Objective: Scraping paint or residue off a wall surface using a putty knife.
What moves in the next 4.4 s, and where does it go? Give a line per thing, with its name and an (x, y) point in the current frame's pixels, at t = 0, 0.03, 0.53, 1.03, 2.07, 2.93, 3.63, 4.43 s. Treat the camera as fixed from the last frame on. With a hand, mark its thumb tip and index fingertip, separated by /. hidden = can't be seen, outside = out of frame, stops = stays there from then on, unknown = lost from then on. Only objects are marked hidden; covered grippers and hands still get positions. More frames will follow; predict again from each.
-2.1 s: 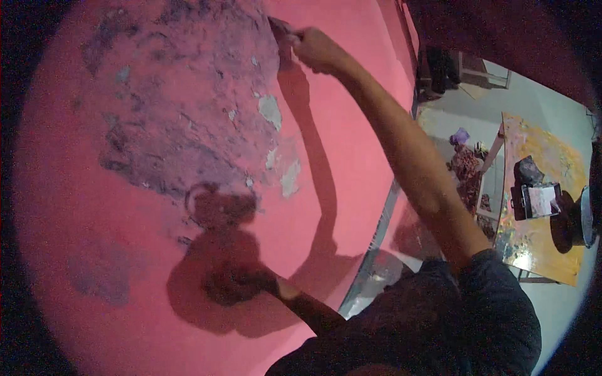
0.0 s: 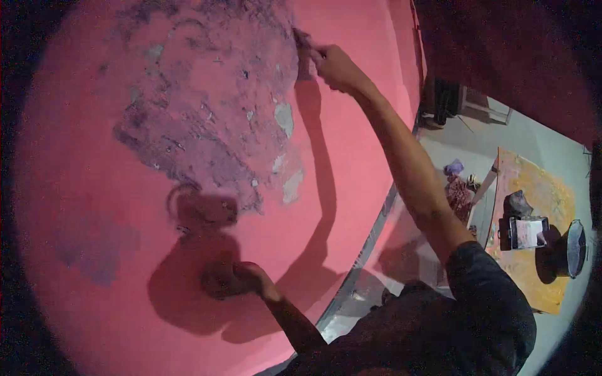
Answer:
metal putty knife: (307, 45) (312, 39) (317, 19) (433, 155) (420, 165) (440, 167) (312, 181) outside
left hand: (226, 257)/(215, 256) (227, 252)/(216, 252) (249, 225)/(232, 221) (269, 189)/(245, 179) (272, 26)/outside (345, 257)/(346, 256) (352, 312)/(354, 311) outside
right hand: (306, 48)/(305, 51) (307, 42)/(306, 46) (314, 29)/(318, 38) (425, 159)/(422, 148) (420, 172)/(418, 171) (436, 172)/(433, 172) (334, 193)/(323, 183) (406, 358)/(403, 367)

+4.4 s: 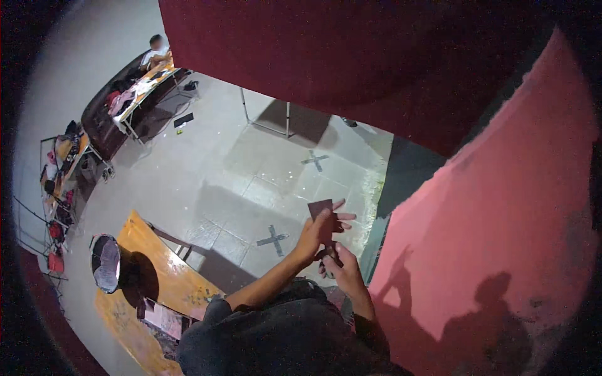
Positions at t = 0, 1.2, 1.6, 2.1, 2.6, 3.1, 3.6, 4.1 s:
metal putty knife: (325, 228) (354, 247) (360, 273) (369, 290) (357, 287) (394, 273) (431, 332) (413, 364)
left hand: (326, 208)/(342, 203) (226, 175)/(244, 163) (252, 198)/(267, 186) (256, 202)/(265, 193) (253, 219)/(275, 205) (325, 215)/(345, 207) (424, 336)/(427, 338) (408, 361)/(411, 359)
right hand: (325, 256)/(325, 245) (350, 270)/(349, 258) (360, 290)/(355, 283) (370, 306)/(365, 297) (357, 304)/(352, 296) (390, 290)/(387, 281) (406, 345)/(418, 344) (401, 367)/(411, 370)

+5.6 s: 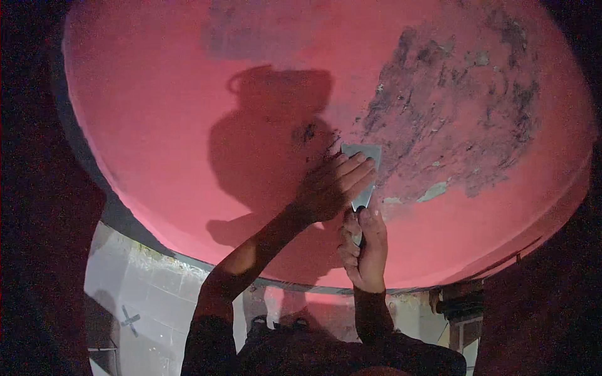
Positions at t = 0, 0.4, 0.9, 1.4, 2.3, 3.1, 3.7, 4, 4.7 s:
metal putty knife: (361, 193) (362, 187) (364, 187) (371, 175) (372, 173) (377, 153) (377, 167) (383, 148) (392, 157)
left hand: (355, 190)/(367, 173) (360, 185)/(373, 164) (361, 182)/(375, 163) (365, 173)/(382, 151) (364, 169)/(382, 148) (372, 152)/(392, 125) (367, 158)/(389, 136) (374, 144)/(396, 120) (381, 151)/(398, 128)
right hand: (363, 212)/(359, 217) (369, 207)/(363, 190) (367, 206)/(361, 192) (372, 196)/(368, 182) (378, 190)/(367, 195) (384, 169)/(372, 177) (387, 179)/(378, 172) (392, 166)/(383, 146) (397, 176)/(391, 151)

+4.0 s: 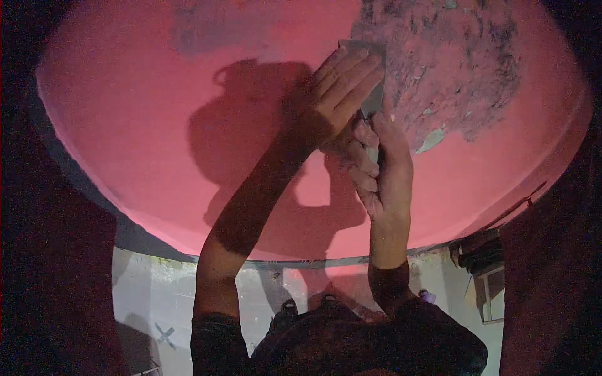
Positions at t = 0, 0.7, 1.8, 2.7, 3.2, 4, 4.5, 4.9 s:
metal putty knife: (370, 103) (382, 111) (364, 107) (366, 114) (354, 110) (350, 117) (342, 109) (339, 99)
left hand: (361, 102)/(377, 74) (370, 107)/(381, 82) (357, 104)/(362, 75) (359, 115)/(365, 89) (348, 111)/(354, 81) (339, 114)/(352, 92) (330, 110)/(349, 85) (313, 102)/(318, 78)
right hand: (382, 119)/(370, 101) (390, 128)/(379, 107) (382, 112)/(371, 122) (380, 128)/(366, 125) (364, 122)/(352, 130) (357, 123)/(352, 129) (350, 122)/(343, 126) (339, 110)/(332, 108)

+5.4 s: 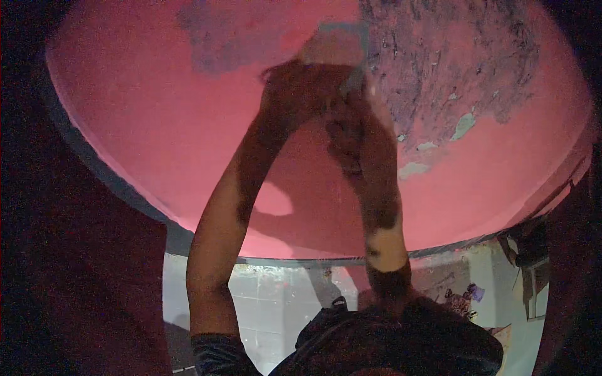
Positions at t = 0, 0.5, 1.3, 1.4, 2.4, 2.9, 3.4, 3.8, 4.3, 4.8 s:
metal putty knife: (351, 80) (347, 67) (349, 68) (348, 67) (461, 268) (410, 261) (436, 307) (408, 294) (389, 162) (358, 59)
left hand: (329, 91)/(344, 71) (343, 92)/(338, 56) (325, 68)/(348, 45) (323, 68)/(348, 45) (228, 294)/(227, 286) (262, 277)/(255, 272) (194, 294)/(195, 281) (211, 302)/(216, 292) (254, 247)/(254, 232) (253, 194)/(228, 169)
right hand: (354, 98)/(339, 104) (347, 85)/(340, 69) (356, 81)/(349, 87) (354, 82)/(348, 89) (455, 270)/(452, 264) (400, 270)/(407, 254) (421, 323)/(432, 310) (396, 316)/(410, 299) (380, 211)/(386, 172) (354, 119)/(356, 66)

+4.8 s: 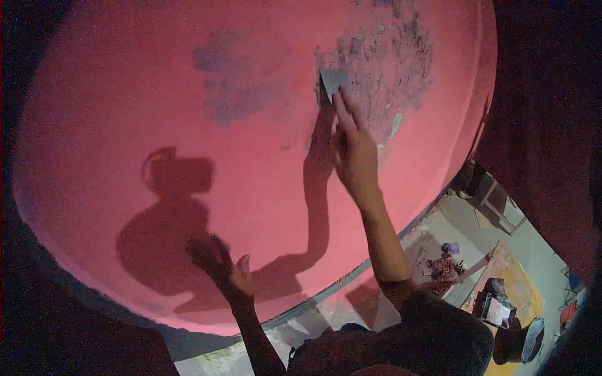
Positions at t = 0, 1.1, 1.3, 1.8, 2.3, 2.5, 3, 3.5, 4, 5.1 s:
metal putty knife: (338, 94) (334, 88) (336, 83) (330, 80) (331, 85) (326, 75) (339, 99) (341, 85) (341, 77) (330, 78)
left hand: (245, 254)/(214, 237) (242, 261)/(217, 244) (253, 243)/(236, 226) (308, 99)/(328, 75) (298, 91)/(314, 77) (297, 83)/(318, 67) (312, 93)/(328, 76) (312, 83)/(324, 64) (332, 57)/(347, 49) (308, 77)/(312, 58)
right hand: (340, 141)/(342, 99) (343, 131)/(335, 94) (344, 125)/(336, 88) (331, 121)/(330, 80) (327, 119)/(326, 83) (331, 113)/(326, 80) (344, 113)/(349, 83) (341, 106)/(334, 80) (331, 104)/(321, 78) (326, 99)/(322, 72)

